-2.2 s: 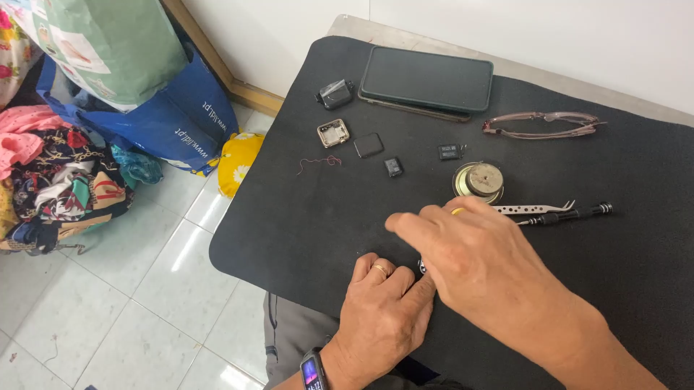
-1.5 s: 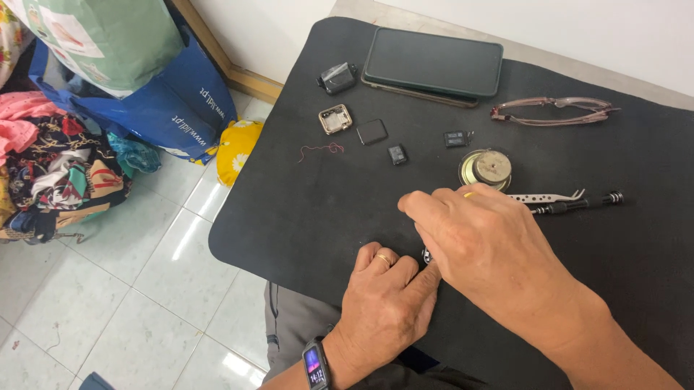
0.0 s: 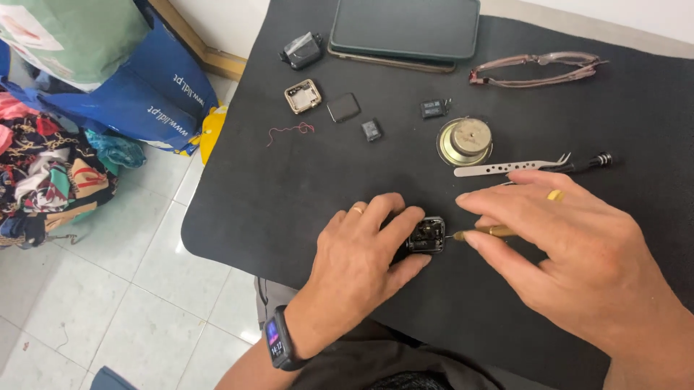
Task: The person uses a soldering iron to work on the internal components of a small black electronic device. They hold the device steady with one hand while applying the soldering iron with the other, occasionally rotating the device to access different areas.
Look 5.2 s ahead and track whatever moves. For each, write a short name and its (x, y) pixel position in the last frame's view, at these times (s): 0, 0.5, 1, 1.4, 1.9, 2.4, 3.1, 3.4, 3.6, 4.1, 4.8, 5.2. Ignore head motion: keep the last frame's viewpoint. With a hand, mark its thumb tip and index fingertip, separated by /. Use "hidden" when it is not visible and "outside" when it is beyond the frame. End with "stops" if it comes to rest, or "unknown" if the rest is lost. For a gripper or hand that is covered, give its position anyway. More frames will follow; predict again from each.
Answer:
opened black smartwatch body: (426, 235) (427, 234) (423, 237) (425, 236) (426, 237) (430, 237) (430, 237) (434, 237) (437, 235) (439, 239) (443, 240) (446, 240)
gold-handled precision tool: (488, 232) (484, 232) (480, 230) (479, 227) (482, 234) (479, 243) (483, 234) (484, 236) (482, 238) (460, 241) hidden hidden
left hand: (422, 254)/(416, 215) (427, 254)/(417, 210) (429, 257)/(413, 216) (438, 258)/(412, 216) (427, 254)/(419, 214) (419, 253)/(429, 213) (441, 255)/(426, 212) (442, 252)/(438, 208) (443, 251)/(438, 206) (445, 250)/(446, 208) (458, 246)/(442, 217) (455, 245)/(454, 206)
right hand: (476, 224)/(470, 207) (471, 226)/(467, 206) (468, 221)/(465, 201) (467, 221)/(460, 203) (469, 226)/(462, 213) (469, 237)/(458, 226) (471, 227)/(460, 211) (469, 229)/(460, 216) (469, 232)/(458, 217) (476, 228)/(451, 222) (483, 232)/(411, 230) (471, 212)/(474, 229)

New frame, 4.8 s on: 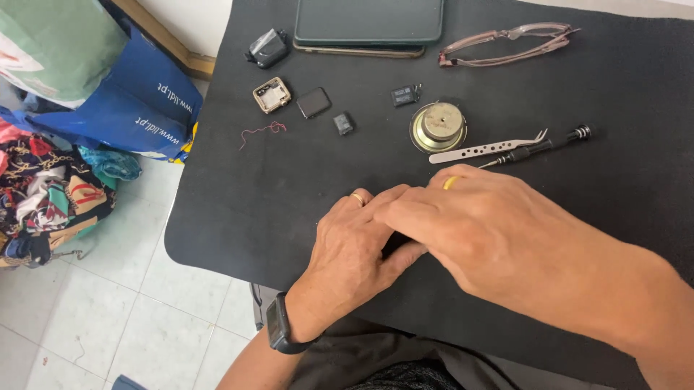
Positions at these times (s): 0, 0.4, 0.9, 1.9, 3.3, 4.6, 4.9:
left hand: (431, 236)/(415, 207) (429, 234)/(426, 194) (426, 231)/(427, 197) stops
right hand: (450, 220)/(377, 224) (439, 200)/(440, 218) (452, 237)/(399, 243) (443, 209)/(441, 229) (437, 207)/(419, 223) (438, 228)/(383, 226) (444, 216)/(421, 232)

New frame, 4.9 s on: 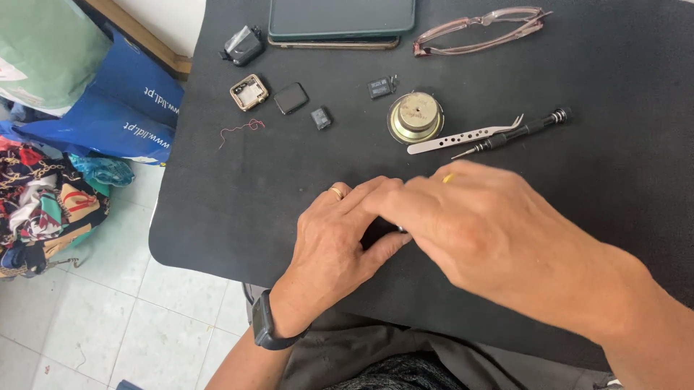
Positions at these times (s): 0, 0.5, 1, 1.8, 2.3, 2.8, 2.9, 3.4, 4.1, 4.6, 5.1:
left hand: (411, 226)/(401, 192) (413, 227)/(400, 189) (407, 227)/(398, 192) (398, 231)/(394, 184) (393, 232)/(394, 187) (394, 234)/(395, 188) (393, 233)/(394, 188) (405, 232)/(397, 190) stops
right hand: (416, 206)/(393, 222) (410, 210)/(385, 221) (425, 209)/(407, 219) (436, 189)/(422, 176) (414, 203)/(394, 187) (413, 199)/(396, 184) (413, 200)/(396, 185) (412, 194)/(377, 188) (424, 213)/(379, 217) (400, 203)/(385, 185) (415, 190)/(417, 215)

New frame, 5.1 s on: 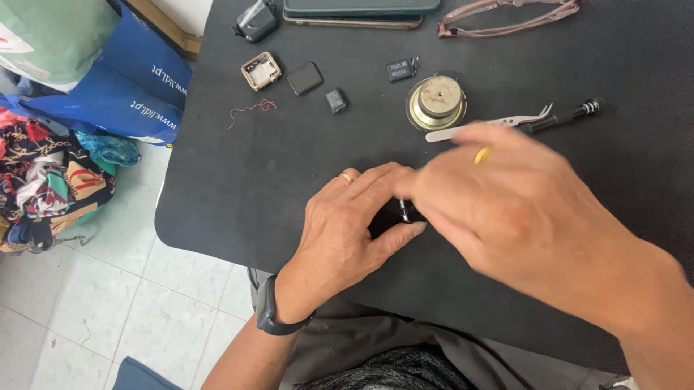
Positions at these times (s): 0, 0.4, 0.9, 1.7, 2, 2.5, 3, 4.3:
right hand: (435, 180)/(437, 207) (436, 175)/(441, 205) (433, 194)/(384, 171) (413, 203)/(385, 183) (418, 195)/(394, 179) (438, 212)/(391, 208) (436, 207)/(395, 198) (428, 183)/(386, 193)

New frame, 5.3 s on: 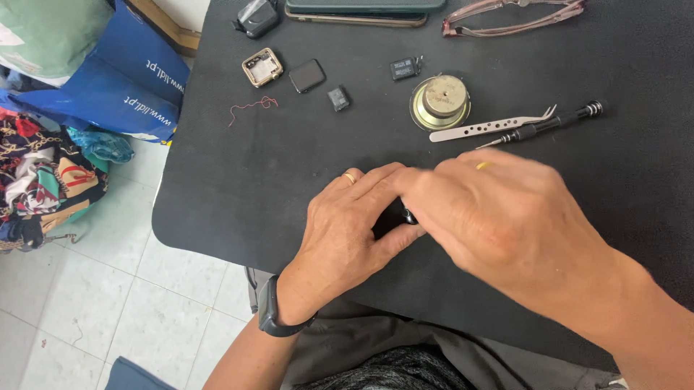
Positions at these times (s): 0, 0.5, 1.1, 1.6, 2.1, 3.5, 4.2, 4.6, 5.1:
opened black smartwatch body: (407, 216) (409, 210) (410, 210) (411, 218) (410, 212) (393, 214) (368, 212) (369, 221) (366, 223)
gold-handled precision tool: hidden hidden hidden hidden hidden (473, 184) (472, 187) (398, 236) (378, 231)
left hand: (427, 219)/(417, 181) (426, 219)/(411, 183) (424, 220)/(411, 181) (428, 219)/(414, 175) (426, 220)/(416, 179) (368, 216)/(394, 201) (349, 220)/(349, 199) (357, 233)/(356, 213) (352, 231)/(352, 213)
right hand: (431, 171)/(410, 188) (449, 180)/(404, 186) (443, 181)/(401, 183) (447, 209)/(389, 202) (437, 184)/(405, 184) (459, 176)/(444, 161) (456, 176)/(444, 162) (407, 224)/(406, 219) (389, 215)/(383, 219)

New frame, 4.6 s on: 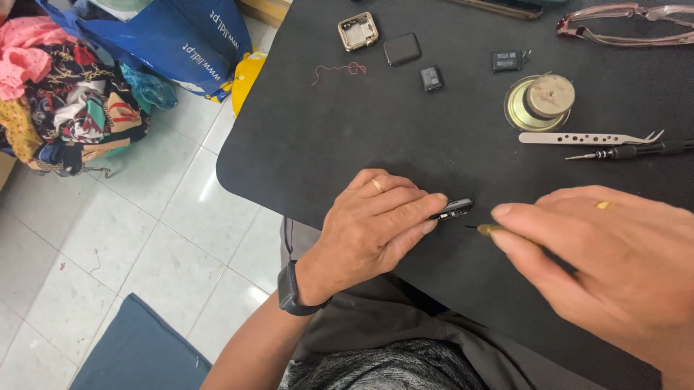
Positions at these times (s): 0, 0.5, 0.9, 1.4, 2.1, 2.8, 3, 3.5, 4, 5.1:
opened black smartwatch body: (453, 209) (450, 211) (448, 216) (449, 219) (449, 210) (444, 209) (443, 209) (447, 219) (445, 222) (450, 209)
gold-handled precision tool: (489, 230) (471, 220) (473, 224) (472, 225) (477, 223) (474, 223) (473, 223) (468, 229) stops
left hand: (435, 219)/(442, 198) (431, 216)/(438, 198) (426, 217)/(436, 203) (425, 220)/(437, 207) (422, 212)/(443, 198) (443, 223)/(437, 213) (433, 227)/(438, 219) (424, 232)/(434, 224) (412, 226)/(423, 226) (446, 230)/(432, 196)
right hand: (501, 220)/(504, 214) (484, 207)/(484, 209) (485, 212)/(484, 210) (485, 213)/(483, 212) (482, 210)/(487, 206) (481, 211)/(486, 207) (483, 210)/(487, 209) (476, 224)/(482, 218) (477, 227)/(483, 228) (478, 227)/(480, 219)

